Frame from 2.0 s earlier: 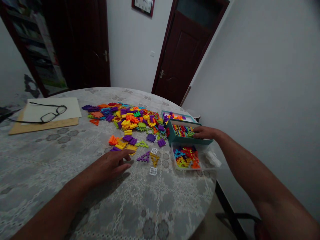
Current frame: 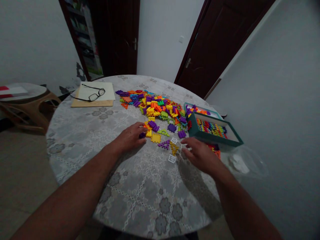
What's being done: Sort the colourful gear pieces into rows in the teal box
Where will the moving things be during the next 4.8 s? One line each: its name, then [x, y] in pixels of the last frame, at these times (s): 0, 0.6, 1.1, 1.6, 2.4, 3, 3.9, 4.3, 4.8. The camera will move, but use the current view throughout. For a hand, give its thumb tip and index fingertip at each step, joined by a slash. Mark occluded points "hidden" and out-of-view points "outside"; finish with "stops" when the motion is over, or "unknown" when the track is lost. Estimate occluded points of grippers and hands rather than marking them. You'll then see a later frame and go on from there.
purple triangle piece: [165, 145] [163, 145] [160, 145] [161, 146] [155, 138] [155, 143] [156, 150] [171, 141] [164, 144]
yellow triangle piece: [174, 149] [170, 146] [166, 143] [165, 145] [164, 148] [163, 147] [162, 151] [166, 141] [162, 150]
yellow square piece: [155, 138] [157, 142] [157, 140] [157, 144] [151, 131] [151, 134] [151, 137] [140, 129] [139, 133]
orange ridged block: [147, 127] [153, 133] hidden hidden hidden hidden hidden [152, 132] [152, 132]
left hand: [145, 140]/[148, 132] [151, 146]/[156, 137] [158, 147]/[159, 139] [157, 150]/[156, 145] [153, 133]/[154, 128] [155, 137]/[157, 131] [152, 138]/[155, 136] [141, 131]/[143, 127] [158, 148]/[162, 138]
right hand: [183, 148]/[180, 144] [168, 149]/[166, 139] [163, 148]/[161, 138] [163, 148]/[161, 147] [167, 147]/[164, 142] [165, 150]/[164, 150] [161, 152]/[158, 144] [166, 143]/[168, 145] [162, 146]/[163, 143]

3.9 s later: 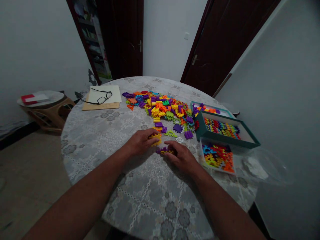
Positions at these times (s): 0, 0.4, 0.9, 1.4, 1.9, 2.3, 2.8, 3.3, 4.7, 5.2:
purple triangle piece: [162, 151] [177, 142] [169, 145] [165, 152] [163, 151] [164, 152] hidden hidden hidden hidden
yellow triangle piece: [167, 152] [171, 142] [167, 152] [163, 149] [159, 149] [160, 151] [161, 151] [161, 149] [220, 151] hidden
green triangle piece: [171, 134] [171, 134] [171, 134] [171, 134] [168, 134] [166, 146] [165, 147] [163, 148] [218, 152] hidden
yellow square piece: [156, 138] [145, 130] [144, 133] stops
left hand: [157, 139]/[160, 137] [146, 131]/[148, 128] [163, 149]/[167, 139] [162, 151]/[162, 150] [157, 151]/[159, 150] [157, 152]/[158, 152] [158, 152]/[159, 150] [158, 151]/[160, 149] [147, 125]/[146, 123] [142, 123]/[141, 121]
right hand: [166, 153]/[163, 145] [171, 144]/[174, 146] [167, 147]/[169, 144] unknown

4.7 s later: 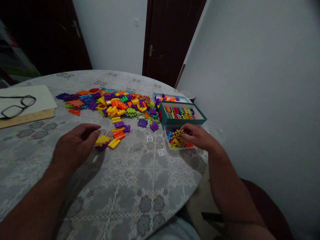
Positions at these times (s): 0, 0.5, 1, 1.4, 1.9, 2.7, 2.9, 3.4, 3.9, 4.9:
yellow square piece: [102, 140] [102, 140] [102, 140] [102, 142] [102, 136] [95, 137] stops
purple ridged block: [102, 147] [102, 147] [102, 147] [102, 147] [102, 147] [107, 147] [110, 144] [115, 144] [121, 143] [125, 150]
yellow ridged block: [114, 143] [114, 143] [114, 143] [114, 143] [114, 143] [119, 150] [125, 143] [129, 139] [130, 139] [134, 137]
orange ridged block: [118, 135] [118, 135] [118, 135] [118, 135] [118, 135] [118, 135] [118, 135] [119, 140] [128, 132] [128, 147]
left hand: [98, 132]/[99, 129] [93, 130]/[92, 128] [88, 135]/[91, 131] [105, 152]/[109, 139] [102, 139]/[104, 141] [108, 151]/[113, 143] [111, 147]/[116, 137] [115, 147]/[119, 144] [124, 145]/[127, 138] [118, 135]/[121, 133]
right hand: [184, 135]/[180, 133] [193, 141]/[185, 135] [191, 139]/[187, 136] [158, 147]/[152, 143] [129, 156]/[120, 151] [122, 154]/[117, 147] [126, 148]/[122, 139] [129, 145]/[125, 135] [124, 135]/[121, 134] [123, 138]/[123, 139]

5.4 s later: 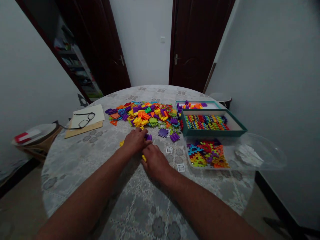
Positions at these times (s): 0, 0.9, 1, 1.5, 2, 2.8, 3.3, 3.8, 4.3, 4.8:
yellow ridged block: [144, 158] [150, 149] [151, 148] [155, 142] [168, 131] [202, 100] hidden hidden hidden hidden
orange ridged block: [150, 155] [154, 154] [153, 153] [151, 152] [163, 144] hidden hidden hidden hidden hidden
purple ridged block: [145, 137] [150, 143] [149, 146] [152, 141] [161, 130] hidden hidden hidden hidden hidden
left hand: [150, 141]/[147, 133] [150, 147]/[149, 139] [150, 150]/[153, 144] [152, 152]/[152, 133] [145, 145]/[145, 131] [149, 149]/[150, 141] [149, 149]/[151, 142] stops
right hand: [143, 158]/[140, 155] [151, 138]/[149, 140] [150, 138]/[147, 141] [145, 144]/[148, 139] [155, 129]/[160, 128] [197, 95]/[198, 94] [171, 118]/[170, 116] [171, 125]/[170, 121] [173, 134]/[173, 135] [169, 134]/[170, 134]

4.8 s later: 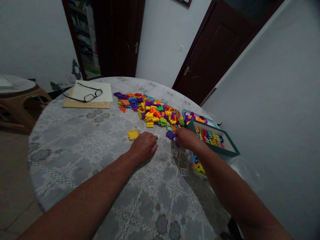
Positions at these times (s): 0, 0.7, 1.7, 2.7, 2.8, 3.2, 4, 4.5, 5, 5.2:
purple ridged block: [177, 142] [173, 142] [150, 128] hidden hidden hidden hidden hidden hidden hidden
red gear piece: hidden hidden hidden hidden hidden hidden hidden hidden [167, 136] [158, 140]
left hand: [155, 145]/[157, 141] [156, 146]/[157, 142] [153, 145]/[154, 144] [153, 145]/[152, 146] [153, 145]/[153, 146] [155, 144]/[159, 136] [182, 137]/[186, 124] [184, 137]/[185, 130] [170, 142]/[172, 137] [161, 145]/[162, 138]
right hand: [177, 138]/[176, 137] [172, 146]/[172, 143] [150, 133]/[151, 129] unknown

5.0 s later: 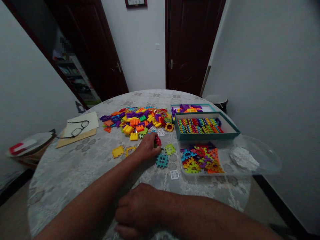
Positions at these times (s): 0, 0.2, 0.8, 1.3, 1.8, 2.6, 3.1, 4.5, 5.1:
white window piece: [174, 175] [174, 175] [174, 175] [174, 175] [175, 176] [147, 166] hidden hidden hidden
teal gear piece: [162, 161] [162, 161] [164, 158] [150, 164] [136, 170] [135, 171] [133, 172] [127, 172] [125, 175]
green gear piece: [170, 149] [170, 149] [171, 150] [163, 162] [146, 162] [141, 161] [138, 160] [138, 171] [140, 174]
red gear piece: [158, 141] [150, 148] [143, 153] [136, 158] stops
left hand: [158, 147]/[159, 141] [148, 154]/[149, 146] [170, 168]/[172, 148] [165, 171]/[167, 165] [172, 186]/[176, 171] [141, 156]/[144, 156] [129, 178]/[132, 166] [124, 179]/[127, 169] [122, 182]/[126, 171]
right hand: [114, 235]/[125, 223] outside/[126, 231] outside outside outside [120, 226]/[133, 222] [141, 169]/[137, 158] [140, 178]/[139, 171] [143, 181]/[139, 174]

